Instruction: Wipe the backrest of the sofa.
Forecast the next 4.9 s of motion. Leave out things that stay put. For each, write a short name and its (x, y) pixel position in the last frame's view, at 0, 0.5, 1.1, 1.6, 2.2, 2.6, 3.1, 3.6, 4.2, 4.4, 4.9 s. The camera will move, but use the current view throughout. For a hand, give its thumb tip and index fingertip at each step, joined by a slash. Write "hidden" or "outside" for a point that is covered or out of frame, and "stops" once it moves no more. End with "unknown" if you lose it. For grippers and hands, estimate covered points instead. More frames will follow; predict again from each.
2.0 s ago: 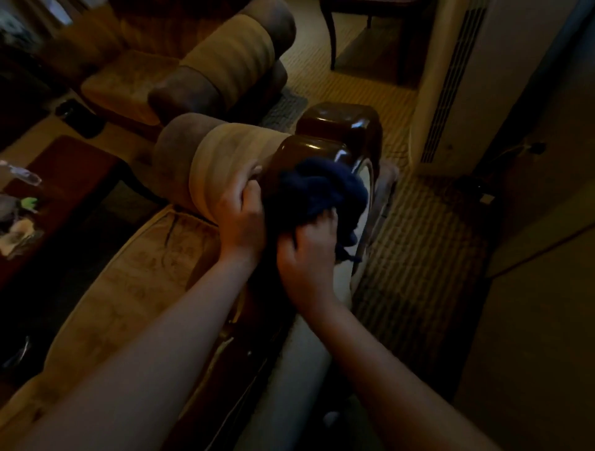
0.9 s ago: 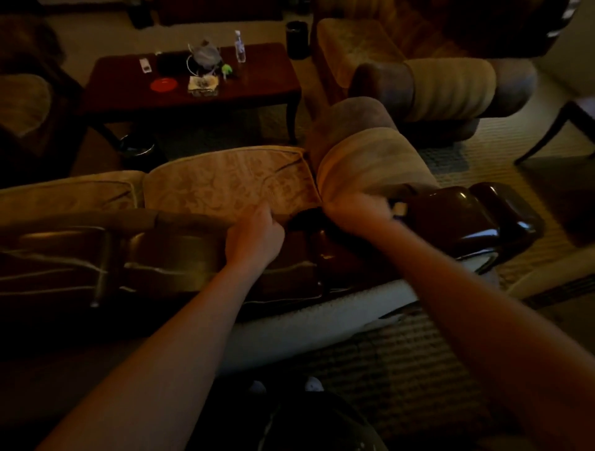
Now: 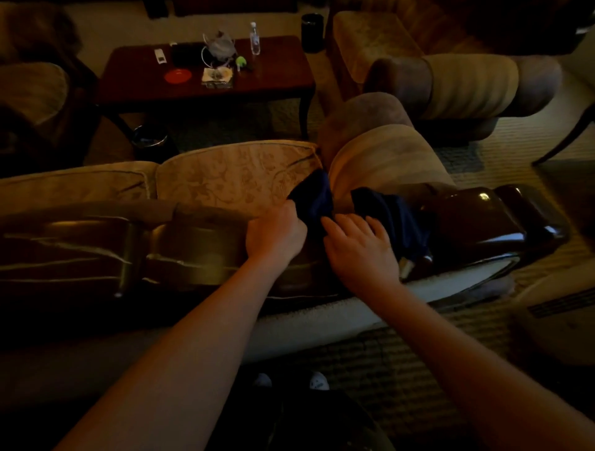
dark blue cloth: (372, 212) (435, 198) (422, 235) (408, 298) (414, 293) (361, 264) (317, 236) (318, 235) (284, 254) (382, 222) (328, 242)
left hand: (290, 211)/(293, 215) (295, 215)/(296, 217) (353, 248)/(367, 207) (354, 253)/(373, 222) (355, 252)/(374, 221) (344, 223)/(353, 190) (238, 205)/(236, 219) (231, 214)/(225, 232) (234, 215)/(230, 227) (234, 216)/(227, 228) (232, 214)/(225, 232)
right hand: (329, 236)/(329, 222) (401, 184)/(409, 197) (410, 248)/(432, 236) (396, 280)/(393, 272) (394, 276)/(394, 263) (326, 263)/(330, 255) (241, 213)/(244, 212) (251, 224)/(255, 234) (268, 215)/(273, 237) (309, 208)/(320, 217) (259, 230)/(262, 220)

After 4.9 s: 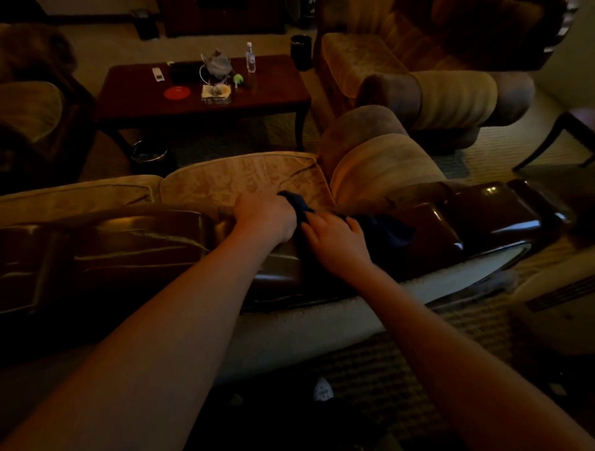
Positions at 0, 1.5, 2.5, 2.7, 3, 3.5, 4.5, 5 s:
dark blue cloth: (367, 234) (381, 243) (368, 309) (298, 333) (351, 311) (336, 273) (288, 231) (254, 223)
left hand: (279, 211)/(274, 228) (309, 221)/(296, 236) (307, 231)/(298, 242) (308, 232)/(300, 235) (307, 230)/(300, 237) (308, 222)/(304, 222) (243, 199)/(239, 215) (195, 189)/(196, 185)
right hand: (304, 225)/(301, 218) (358, 264)/(367, 246) (346, 295)/(357, 281) (265, 317)/(291, 305) (323, 288)/(343, 273) (304, 284)/(319, 264) (240, 249)/(221, 229) (240, 242)/(231, 233)

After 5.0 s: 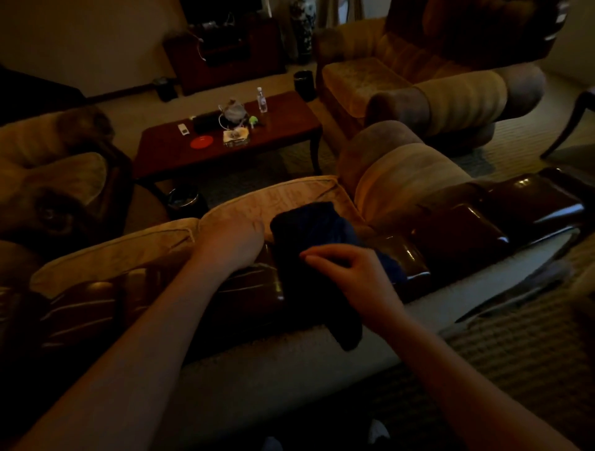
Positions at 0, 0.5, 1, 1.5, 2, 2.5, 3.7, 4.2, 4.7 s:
dark blue cloth: (316, 244) (302, 248) (355, 247) (345, 241) (299, 234) (282, 229) hidden (312, 368) (334, 350)
left hand: (255, 223)/(252, 219) (255, 225)/(255, 224) (255, 228)/(254, 238) (257, 229)/(255, 244) (254, 225)/(258, 235) (256, 231)/(256, 241) (325, 267)/(340, 262) (325, 262)/(338, 262) (322, 261)/(339, 257)
right hand: (307, 262)/(299, 255) (288, 264)/(291, 241) (329, 228)/(335, 229) (324, 226)/(332, 230) (311, 227)/(321, 227) (295, 226)/(291, 236) unknown

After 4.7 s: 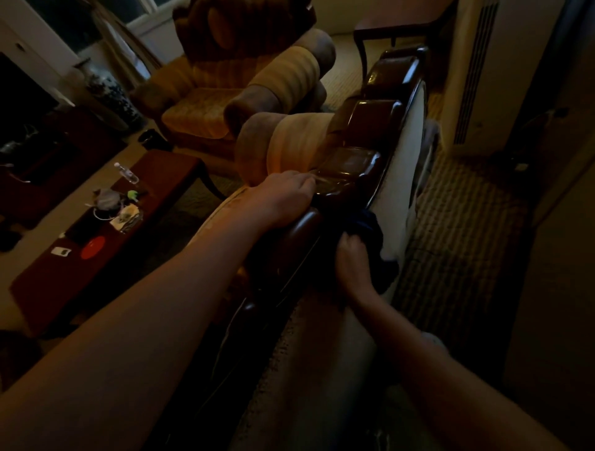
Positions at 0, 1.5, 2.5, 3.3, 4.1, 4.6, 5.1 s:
dark blue cloth: (368, 242) (223, 224) (244, 260) (233, 216) (306, 159) (247, 219) (264, 225)
left hand: (313, 173)/(320, 171) (138, 271)/(158, 280) (160, 264)/(174, 272) (164, 240)/(181, 250) (251, 177)/(265, 182) (171, 244)/(183, 260) (201, 253)/(203, 256)
right hand: (347, 235)/(339, 238) (221, 290)/(212, 284) (184, 266)/(206, 275) (248, 191)/(251, 208) (281, 178)/(298, 187) (241, 285)/(238, 276) (288, 226)/(275, 210)

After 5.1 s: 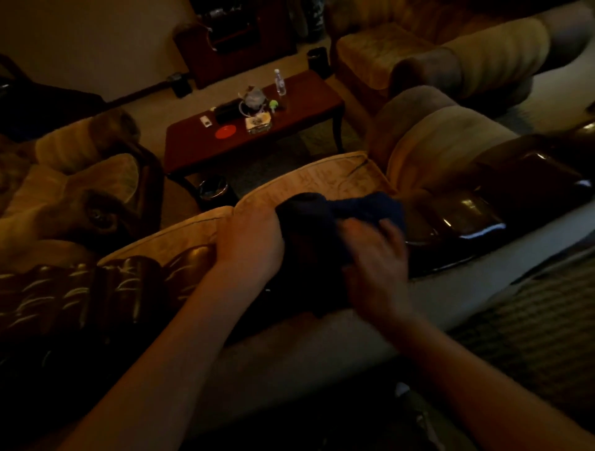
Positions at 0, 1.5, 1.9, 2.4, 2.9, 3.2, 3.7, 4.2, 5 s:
dark blue cloth: (325, 232) (401, 247) (374, 261) (402, 255) (397, 245) (459, 226) outside (552, 162) (226, 242)
left hand: (268, 220)/(269, 220) (293, 235)/(291, 221) (294, 235)/(288, 219) (291, 234)/(286, 227) (354, 206)/(354, 214) (417, 199)/(418, 208) (489, 185)/(483, 194) (450, 177)/(443, 183) (139, 253)/(138, 240)
right hand: (344, 248)/(344, 226) (348, 272)/(381, 258) (330, 260)/(335, 251) (366, 283)/(359, 276) (368, 251)/(375, 243) (447, 229)/(438, 224) (583, 146)/(585, 158) (470, 168)/(475, 168) (177, 246)/(182, 244)

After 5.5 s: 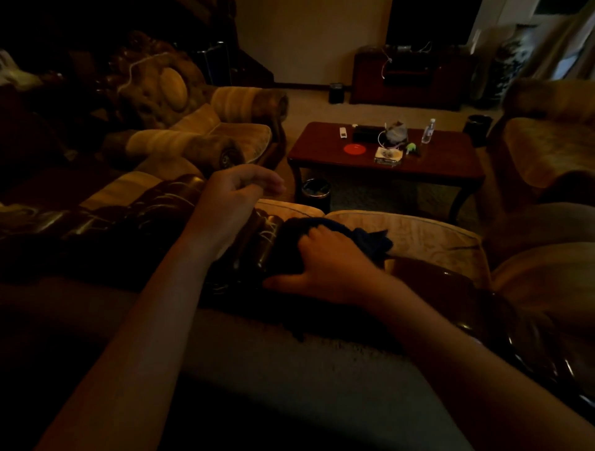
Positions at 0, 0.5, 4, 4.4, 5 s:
dark blue cloth: (330, 242) (330, 249) hidden (326, 250) (300, 255)
left hand: (261, 187)/(284, 182) (263, 187)/(286, 187) (275, 209)/(273, 215) (287, 214)/(282, 219) (304, 223)/(306, 233)
right hand: (267, 274)/(287, 241) (260, 275)/(282, 228) (293, 221)/(295, 233) (289, 220)/(289, 218) (272, 263)/(294, 249)

